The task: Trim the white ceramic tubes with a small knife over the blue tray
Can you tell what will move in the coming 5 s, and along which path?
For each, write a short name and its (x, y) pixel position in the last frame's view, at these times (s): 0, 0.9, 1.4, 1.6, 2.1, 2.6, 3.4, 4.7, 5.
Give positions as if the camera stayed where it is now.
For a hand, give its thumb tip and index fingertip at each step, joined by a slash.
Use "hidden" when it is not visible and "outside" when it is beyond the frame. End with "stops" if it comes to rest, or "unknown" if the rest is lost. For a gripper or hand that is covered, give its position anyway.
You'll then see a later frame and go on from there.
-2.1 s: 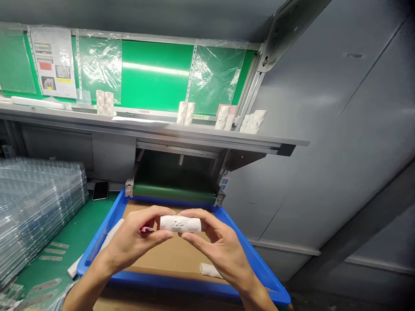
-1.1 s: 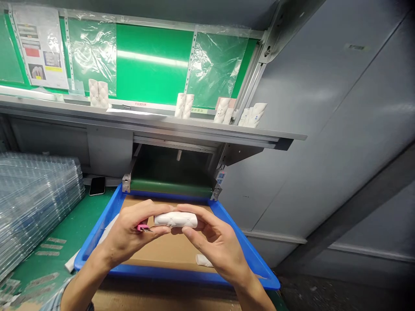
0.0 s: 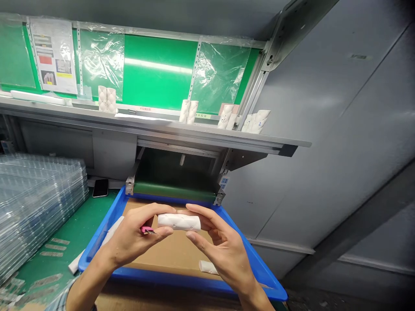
white ceramic tube: (179, 222) (179, 221) (180, 221) (180, 222) (180, 222) (177, 219) (177, 232) (177, 228) (177, 226)
left hand: (171, 227)/(174, 214) (170, 228)/(169, 210) (169, 226)/(170, 215) (169, 227)/(170, 216) (168, 226)/(169, 214) (173, 231)/(167, 208) (180, 237)/(156, 234) stops
right hand: (185, 232)/(185, 207) (185, 231)/(187, 205) (185, 230)/(188, 205) (185, 230)/(189, 205) (186, 230)/(188, 206) (175, 226)/(175, 213) (182, 240)/(166, 226) (178, 235)/(174, 218) (178, 231)/(176, 217)

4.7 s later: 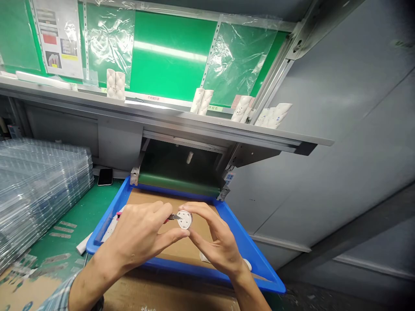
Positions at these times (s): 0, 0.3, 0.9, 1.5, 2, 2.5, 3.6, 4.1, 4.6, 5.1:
small pink-handled knife: (156, 216) (157, 217) (160, 222) (161, 222) (162, 223) (164, 222) (150, 214) stops
left hand: (186, 228)/(162, 226) (188, 226)/(165, 227) (188, 225)/(170, 230) (188, 225)/(171, 233) (189, 225)/(173, 232) (185, 222)/(174, 229) (177, 217)/(186, 204) (175, 215)/(185, 204) (173, 214)/(183, 209) (172, 212)/(182, 208)
right hand: (186, 227)/(182, 210) (186, 223)/(185, 209) (190, 219)/(195, 214) (193, 218)/(199, 215) (194, 218)/(200, 216) (190, 219)/(196, 214) (186, 219)/(186, 206) (186, 219)/(186, 206) stops

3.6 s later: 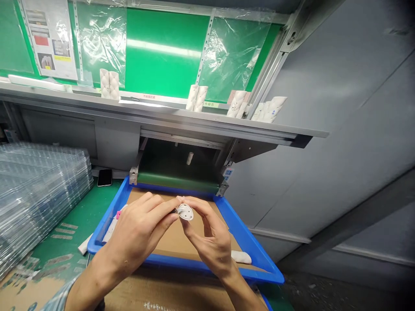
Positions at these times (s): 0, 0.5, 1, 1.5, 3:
left hand: (175, 214)/(183, 201) (173, 212)/(182, 201) (171, 212)/(181, 206) (170, 210)/(180, 205) (184, 222)/(162, 219)

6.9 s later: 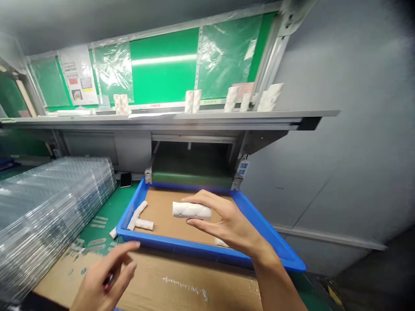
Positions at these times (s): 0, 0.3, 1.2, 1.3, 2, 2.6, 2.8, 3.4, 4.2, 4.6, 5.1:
white ceramic tube: (192, 211) (199, 203) (191, 197) (191, 197) (189, 194) (191, 194) (192, 195) (191, 195) (189, 192) (188, 195) (188, 196)
small pink-handled knife: (109, 282) (163, 203) (163, 204) (164, 204) (162, 202) (165, 209) (165, 210) (164, 207) (155, 197) (156, 200) (154, 202)
left hand: (134, 262)/(137, 247) (187, 198)/(184, 196) (184, 204)/(188, 193) (184, 205)/(188, 193) (183, 202)/(187, 190) (179, 200)/(189, 190) (179, 202)/(188, 191) (178, 201)/(187, 190) (181, 197)/(178, 187) (184, 200)/(179, 193) (184, 201)/(179, 190)
right hand: (185, 217)/(180, 204) (194, 211)/(192, 197) (195, 203)/(190, 194) (196, 203)/(190, 195) (199, 201)/(190, 187) (202, 198)/(192, 189) (203, 198)/(192, 190) (205, 201)/(191, 189) (198, 199)/(191, 189) (196, 202)/(189, 192) (197, 204)/(189, 192)

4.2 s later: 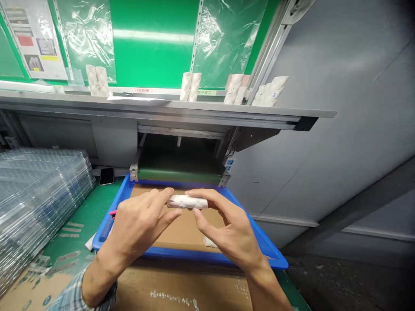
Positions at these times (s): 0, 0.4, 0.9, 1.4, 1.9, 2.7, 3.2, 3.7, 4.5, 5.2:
white ceramic tube: (187, 202) (187, 206) (187, 208) (186, 207) (187, 203) (187, 201) (180, 204) (186, 204) (182, 207) (179, 207)
small pink-handled knife: (143, 208) (144, 212) (142, 213) (157, 210) (155, 206) (151, 203) (161, 208) (159, 204) (149, 212) (159, 205)
left hand: (177, 208)/(171, 194) (180, 212)/(172, 199) (180, 213)/(172, 195) (178, 209)/(180, 204) (174, 207)/(180, 199) (175, 204)/(175, 194) (179, 208)/(174, 202) (173, 206)/(166, 207) (182, 213)/(163, 221) (186, 217)/(169, 205)
right hand: (196, 209)/(188, 196) (194, 213)/(187, 201) (195, 215)/(186, 202) (195, 214)/(189, 202) (196, 211)/(189, 199) (191, 209)/(192, 181) (184, 206)/(177, 197) (184, 210)/(177, 193) (185, 210)/(176, 195) (176, 215)/(174, 200)

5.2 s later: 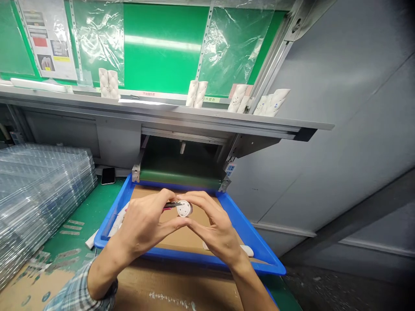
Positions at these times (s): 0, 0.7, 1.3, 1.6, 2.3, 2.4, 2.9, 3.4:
white ceramic tube: (184, 208) (184, 211) (189, 210) stops
small pink-handled knife: (163, 206) (153, 208) (150, 209) (154, 210) (153, 212) (153, 212) (151, 213) (155, 219)
left hand: (190, 218)/(174, 206) (188, 219)/(166, 213) (172, 205)/(181, 196) (180, 212)/(189, 198) (179, 210)/(186, 201) (179, 210)/(186, 201) (179, 210)/(174, 209) (184, 214)/(179, 215)
right hand: (180, 216)/(179, 201) (184, 216)/(175, 199) (185, 211)/(187, 202) (188, 208)/(192, 202) (189, 208)/(190, 202) (189, 207)/(190, 202) (190, 206)/(188, 201) (193, 204)/(192, 205)

